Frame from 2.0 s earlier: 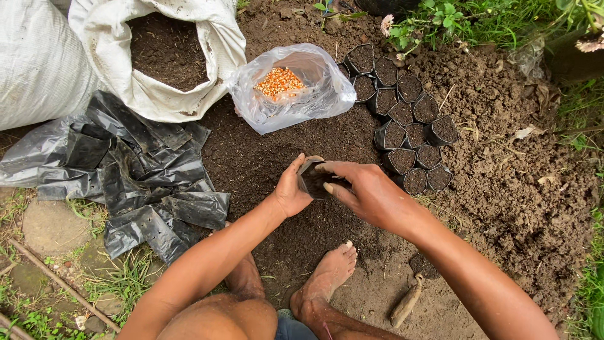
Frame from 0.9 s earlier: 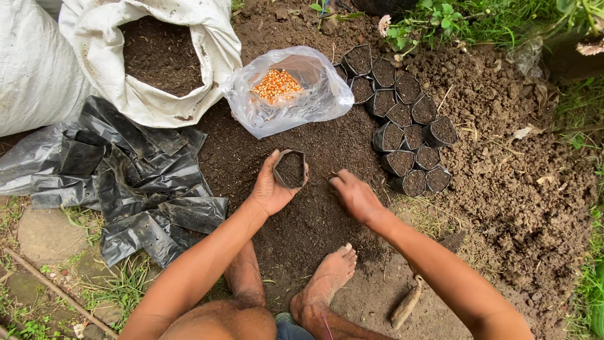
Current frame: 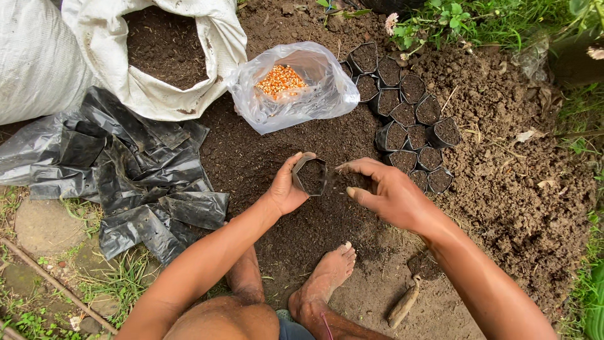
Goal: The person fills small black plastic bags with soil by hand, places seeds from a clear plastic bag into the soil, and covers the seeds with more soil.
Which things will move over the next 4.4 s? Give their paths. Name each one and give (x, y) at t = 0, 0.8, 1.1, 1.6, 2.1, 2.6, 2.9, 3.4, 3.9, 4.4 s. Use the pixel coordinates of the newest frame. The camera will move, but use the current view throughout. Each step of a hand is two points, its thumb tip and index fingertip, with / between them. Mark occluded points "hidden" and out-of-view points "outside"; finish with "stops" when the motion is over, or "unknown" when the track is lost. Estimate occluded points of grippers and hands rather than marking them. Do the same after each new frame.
left hand: (301, 155)/(311, 156) (310, 158)/(320, 158) (312, 160)/(322, 158) (311, 156)/(327, 160) (294, 152)/(311, 157) (296, 155)/(308, 157) (301, 158)/(312, 159) (312, 160)/(321, 161) (309, 156)/(321, 158) (309, 163)/(319, 164)
right hand: (352, 193)/(339, 173) (337, 186)/(329, 175) (316, 208)/(317, 180) (310, 208)/(316, 178) (343, 220)/(353, 194) (327, 197)/(327, 187) (353, 188)/(349, 179) (339, 188)/(327, 177) (321, 223)/(321, 195) (320, 204)/(323, 173)

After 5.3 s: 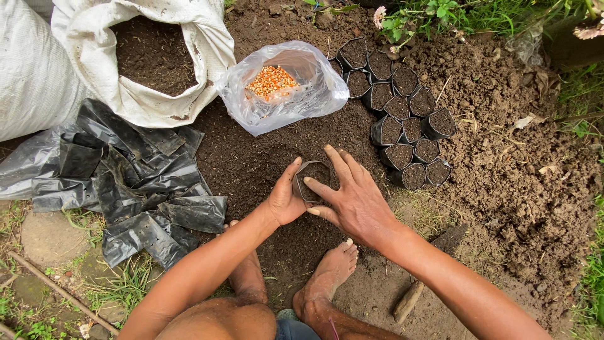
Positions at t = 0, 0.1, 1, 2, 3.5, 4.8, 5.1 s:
small black plastic planting bag: (312, 181) (307, 182) (303, 178) (309, 182) (290, 184) (302, 187) (304, 186)
left hand: (300, 157)/(324, 162) (295, 159)/(315, 163) (293, 159)/(306, 156) (301, 160)/(315, 162) (284, 163)/(298, 163) (292, 166)/(307, 170) (293, 165)/(308, 168)
right hand: (309, 208)/(307, 180) (315, 201)/(309, 172) (343, 194)/(336, 182) (308, 207)/(312, 173) (343, 187)/(329, 161) (278, 73)/(294, 80) (284, 69)/(294, 68)

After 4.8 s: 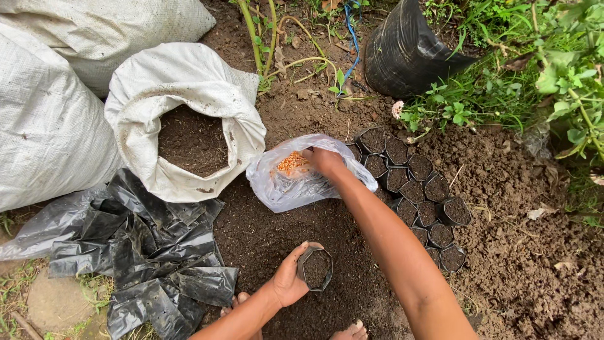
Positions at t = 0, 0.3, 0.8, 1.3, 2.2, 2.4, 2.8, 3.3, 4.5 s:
small black plastic planting bag: (315, 267) (316, 265) (318, 262) (317, 259) (310, 260) (310, 260) (313, 255) (321, 248) (307, 251)
left hand: (307, 244)/(321, 249) (307, 242)/(321, 246) (310, 240)/(322, 242) (307, 239)/(319, 240) (301, 240)/(312, 241) (299, 239)/(311, 240) (303, 236)/(314, 237) (313, 228)/(326, 225) (299, 231)/(313, 234)
right hand: (300, 150)/(313, 154) (306, 149)/(315, 146) (305, 153)/(309, 151) (303, 148)/(306, 157) (283, 178)/(292, 175) (276, 175)/(288, 168) (298, 167)/(299, 170) (344, 260)/(347, 255) (316, 261)/(323, 244)

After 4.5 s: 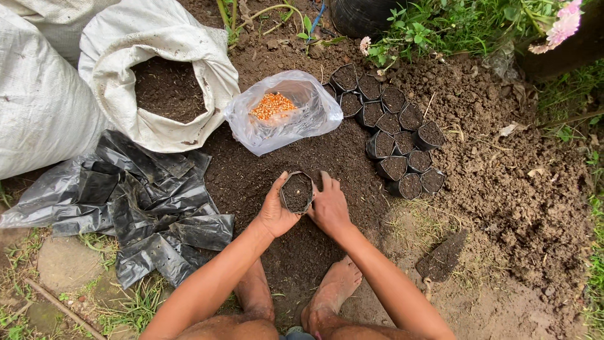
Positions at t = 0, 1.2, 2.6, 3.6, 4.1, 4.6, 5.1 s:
small black plastic planting bag: (296, 193) (319, 191) (306, 189) (318, 196) (315, 198) (314, 198) (309, 197)
left hand: (286, 174)/(300, 177) (312, 172)/(323, 169) (295, 172)/(307, 170) (309, 175)/(319, 175) (305, 175)/(317, 177) (303, 176)/(315, 177) (296, 177)/(312, 176)
right hand: (307, 203)/(312, 187) (345, 197)/(339, 185) (343, 205)/(341, 195) (332, 197)/(321, 180) (317, 221)/(312, 186) (314, 239)/(304, 202) (340, 223)/(326, 194)

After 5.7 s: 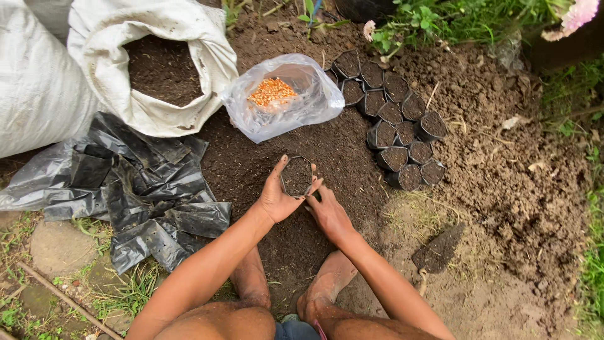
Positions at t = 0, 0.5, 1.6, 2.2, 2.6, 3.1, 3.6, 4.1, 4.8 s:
small black plastic planting bag: (296, 177) (306, 182) (311, 187) (306, 190) (305, 187) (311, 192) (288, 174) (302, 183) (305, 187)
left hand: (291, 158)/(306, 158) (297, 164)/(306, 161) (302, 164)/(312, 168) (297, 164)/(310, 167) (301, 166)/(314, 168) (303, 171)/(325, 175) (283, 158)/(303, 161) (296, 164)/(312, 166) (296, 164)/(307, 162)
right hand: (305, 207)/(305, 197) (348, 193)/(345, 175) (313, 209)/(314, 170) (302, 233)/(293, 194) (316, 225)/(308, 183) (301, 229)/(298, 190) (312, 218)/(311, 196) (338, 189)/(335, 175) (297, 225)/(295, 188)

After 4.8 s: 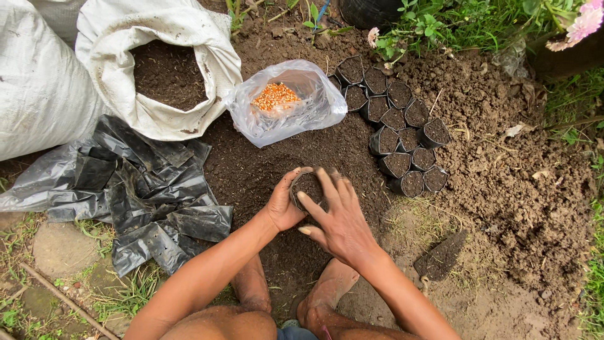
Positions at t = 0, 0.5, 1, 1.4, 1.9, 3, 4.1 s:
small black plastic planting bag: (308, 191) (312, 201) (313, 206) (320, 208) (409, 194) (453, 153) (453, 155)
left hand: (299, 168)/(311, 167) (304, 181)/(321, 183) (305, 192)/(321, 195) (309, 182)/(332, 183) (300, 191)/(317, 191) (284, 199)/(298, 198) (237, 166)/(231, 158)
right hand: (300, 229)/(298, 192) (303, 224)/(300, 180) (312, 230)/(307, 196) (313, 226)/(313, 199) (397, 211)/(401, 186) (435, 171)/(459, 147) (331, 218)/(330, 208)

